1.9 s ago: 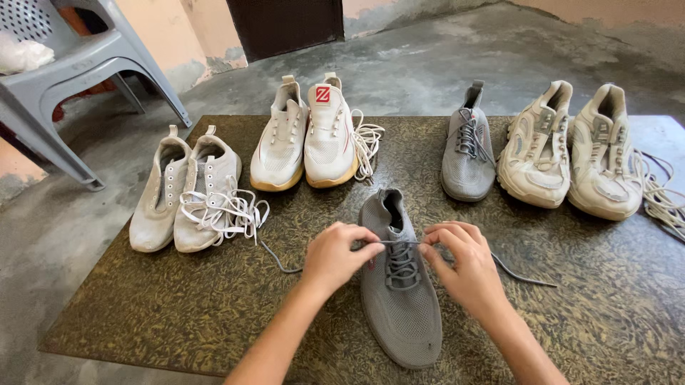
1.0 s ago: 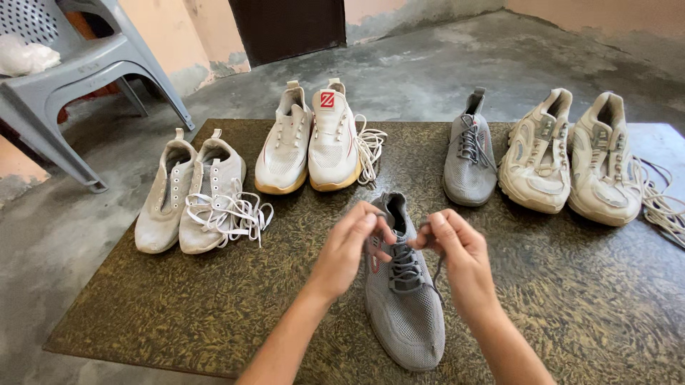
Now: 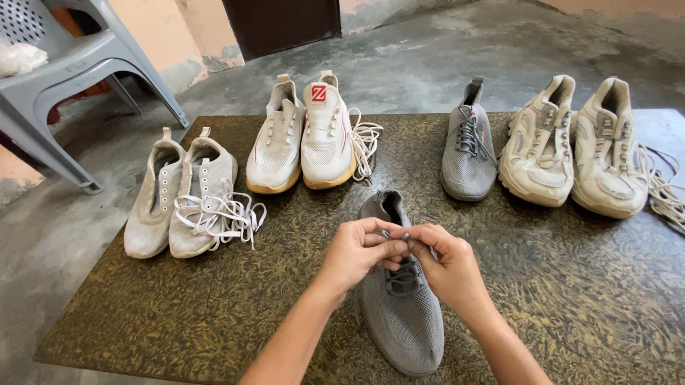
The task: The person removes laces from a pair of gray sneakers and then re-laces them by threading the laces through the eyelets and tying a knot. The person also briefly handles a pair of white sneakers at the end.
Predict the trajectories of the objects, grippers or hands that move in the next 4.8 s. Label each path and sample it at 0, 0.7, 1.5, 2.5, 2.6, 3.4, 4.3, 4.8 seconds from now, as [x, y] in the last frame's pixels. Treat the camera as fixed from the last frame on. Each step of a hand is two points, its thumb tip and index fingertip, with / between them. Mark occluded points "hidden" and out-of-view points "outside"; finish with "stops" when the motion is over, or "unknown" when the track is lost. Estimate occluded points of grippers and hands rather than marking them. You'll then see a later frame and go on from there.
dark gray knit sneaker: [401, 291] [401, 291] [401, 291] [401, 291] [401, 291] [401, 291] [409, 233] [415, 178]
dark gray shoelace: [402, 250] [401, 249] [399, 255] [397, 247] [398, 246] [422, 134] stops
left hand: [402, 241]/[405, 233] [398, 243]/[394, 233] [395, 242]/[395, 250] [337, 236]/[339, 238] [334, 235]/[335, 238] [372, 265]/[347, 240] [425, 324]/[420, 260] [425, 251]/[429, 210]
right hand: [409, 244]/[401, 232] [407, 232]/[398, 227] [419, 254]/[413, 247] [462, 239]/[467, 257] [463, 239]/[470, 258] [441, 296]/[455, 231] [420, 308]/[430, 238] [435, 212]/[452, 177]

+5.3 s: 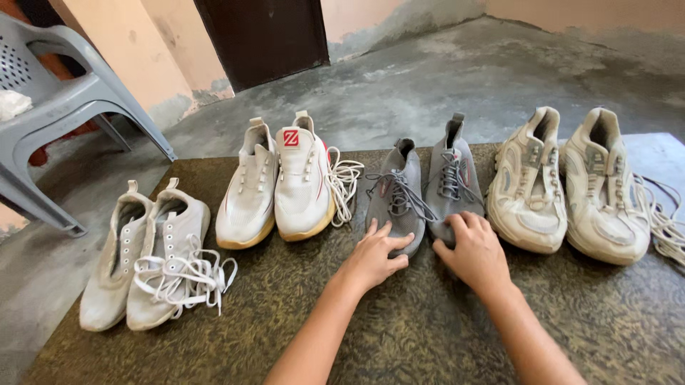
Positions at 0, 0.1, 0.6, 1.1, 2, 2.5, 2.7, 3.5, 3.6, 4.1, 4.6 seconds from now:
dark gray knit sneaker: [397, 198] [399, 191] [404, 184] stops
off-white unlaced sneaker: [113, 262] [113, 262] [113, 262] [113, 262] [113, 262] [113, 262] [116, 241] [114, 254] [115, 254] [117, 260] [122, 273]
off-white unlaced sneaker: [167, 257] [167, 257] [167, 257] [167, 257] [167, 257] [167, 257] [158, 238] [174, 242] [175, 244] [165, 253] [164, 261]
bunch of white shoelaces: [188, 279] [188, 279] [188, 279] [188, 279] [188, 279] [188, 279] [188, 279] [188, 263] [189, 265] [184, 276] [189, 294]
left hand: [406, 261]/[413, 234] [409, 252]/[415, 225] [411, 241]/[418, 217] [399, 266]/[389, 225] [261, 288]/[245, 251] [149, 282]/[121, 258] [158, 281]/[122, 259] [162, 294]/[135, 287] [167, 294]/[137, 291] [133, 322]/[141, 307] [160, 332]/[157, 325]
right hand: [438, 242]/[451, 218] [436, 241]/[451, 217] [436, 240]/[451, 216] [437, 258]/[452, 221] [285, 295]/[295, 247] [187, 306]/[207, 248] [172, 290]/[203, 239] [183, 290]/[199, 264] [186, 292]/[199, 266] [160, 329]/[182, 286] [191, 337]/[178, 309]

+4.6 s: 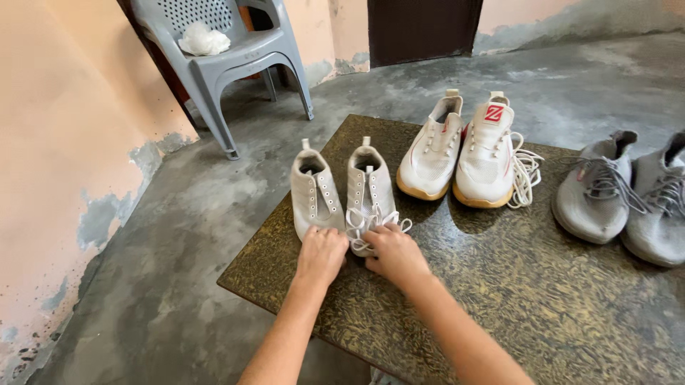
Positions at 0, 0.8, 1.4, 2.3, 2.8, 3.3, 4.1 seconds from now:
off-white unlaced sneaker: [317, 199] [368, 254] [462, 292] [521, 311] [552, 324] stops
off-white unlaced sneaker: [370, 197] [427, 236] [515, 257] [580, 275] stops
bunch of white shoelaces: [376, 229] [452, 261] [570, 283] [675, 330] outside outside outside
left hand: [337, 253]/[336, 247] [437, 306]/[433, 291] [562, 345]/[553, 329] [630, 334]/[621, 327] [676, 351]/[682, 337] outside outside
right hand: [372, 263]/[365, 238] [479, 297]/[461, 262] [598, 323]/[574, 285] outside outside outside outside

